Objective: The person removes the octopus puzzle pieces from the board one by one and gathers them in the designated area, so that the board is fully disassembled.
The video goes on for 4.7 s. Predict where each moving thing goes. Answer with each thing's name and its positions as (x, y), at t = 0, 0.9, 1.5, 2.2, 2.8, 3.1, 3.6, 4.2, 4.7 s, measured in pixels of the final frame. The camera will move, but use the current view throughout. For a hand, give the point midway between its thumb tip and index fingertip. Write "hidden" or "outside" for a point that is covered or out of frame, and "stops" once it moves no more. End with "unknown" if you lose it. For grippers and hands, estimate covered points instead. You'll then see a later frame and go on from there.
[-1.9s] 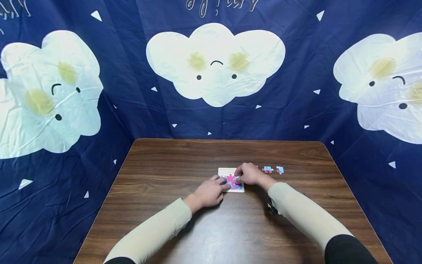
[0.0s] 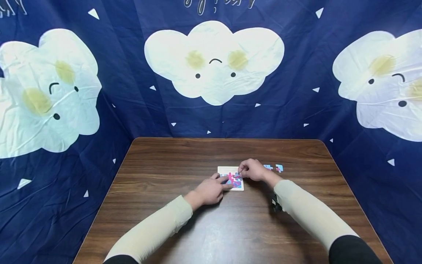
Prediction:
purple and blue edge puzzle piece: (238, 176) (261, 172) (279, 176) (282, 179) stops
right hand: (235, 175) (260, 171) (277, 174) (280, 179) (280, 178) (280, 178) (279, 178) (264, 171) (246, 172)

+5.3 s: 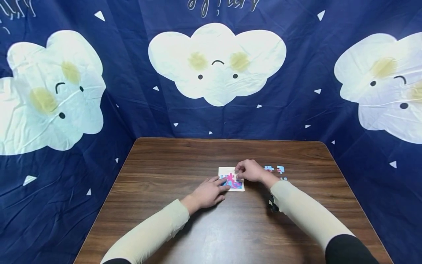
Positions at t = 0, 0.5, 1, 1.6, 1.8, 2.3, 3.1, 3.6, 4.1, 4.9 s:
bright pink puzzle piece: (230, 177) (230, 177) (231, 178) (231, 177) (231, 176) (231, 176) (243, 172) (258, 174) (268, 177) (269, 179)
right hand: (232, 175) (227, 176) (226, 178) (228, 175) (228, 174) (228, 174) (240, 170) (256, 172) (265, 174) (265, 176)

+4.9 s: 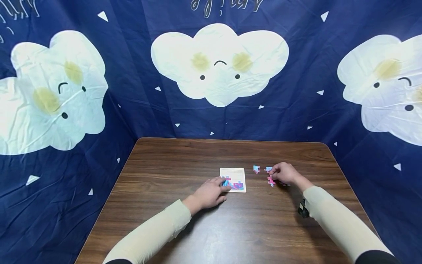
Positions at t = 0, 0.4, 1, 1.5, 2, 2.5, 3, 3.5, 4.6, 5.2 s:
right hand: (266, 177) (266, 177) (265, 176) (250, 172) (235, 174) (226, 177) (223, 180) (222, 180) (225, 177) (229, 174)

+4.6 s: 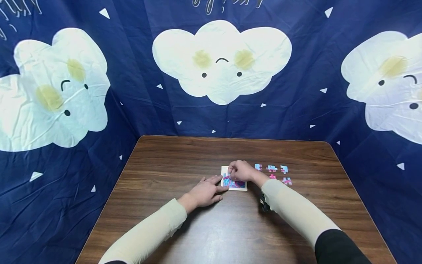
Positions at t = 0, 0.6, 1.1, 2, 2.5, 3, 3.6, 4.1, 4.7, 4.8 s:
light blue and pink edge puzzle piece: (227, 176) (232, 172) (249, 170) (260, 177) stops
right hand: (226, 176) (230, 172) (246, 170) (257, 176) (258, 176) (258, 178) (254, 175) (241, 178) (234, 181) (234, 181)

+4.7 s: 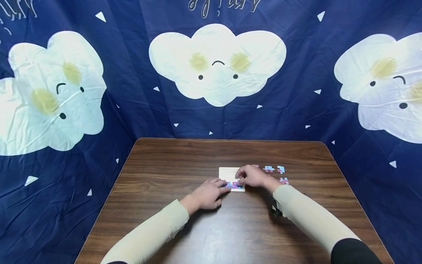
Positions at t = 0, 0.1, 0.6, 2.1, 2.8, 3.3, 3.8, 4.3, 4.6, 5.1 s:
purple and blue corner puzzle piece: (238, 186) (238, 186) (238, 186) (239, 185) (239, 185) (245, 184) (259, 183) (274, 187) (283, 191) (287, 193)
right hand: (232, 182) (232, 183) (231, 186) (232, 185) (232, 183) (239, 180) (253, 178) (269, 182) (277, 186) (282, 190)

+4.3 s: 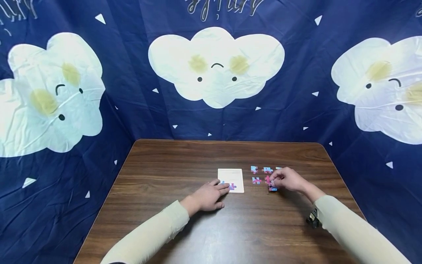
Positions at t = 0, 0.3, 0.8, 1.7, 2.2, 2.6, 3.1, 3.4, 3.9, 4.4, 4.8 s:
purple and blue corner puzzle piece: (273, 188) (281, 192) (285, 194) (285, 194) (286, 194) (286, 194) (286, 194) hidden hidden hidden hidden
right hand: (268, 183) (276, 187) (280, 191) (280, 191) (276, 183) (263, 175) (245, 173) (238, 176) (230, 184) (228, 187) (228, 188)

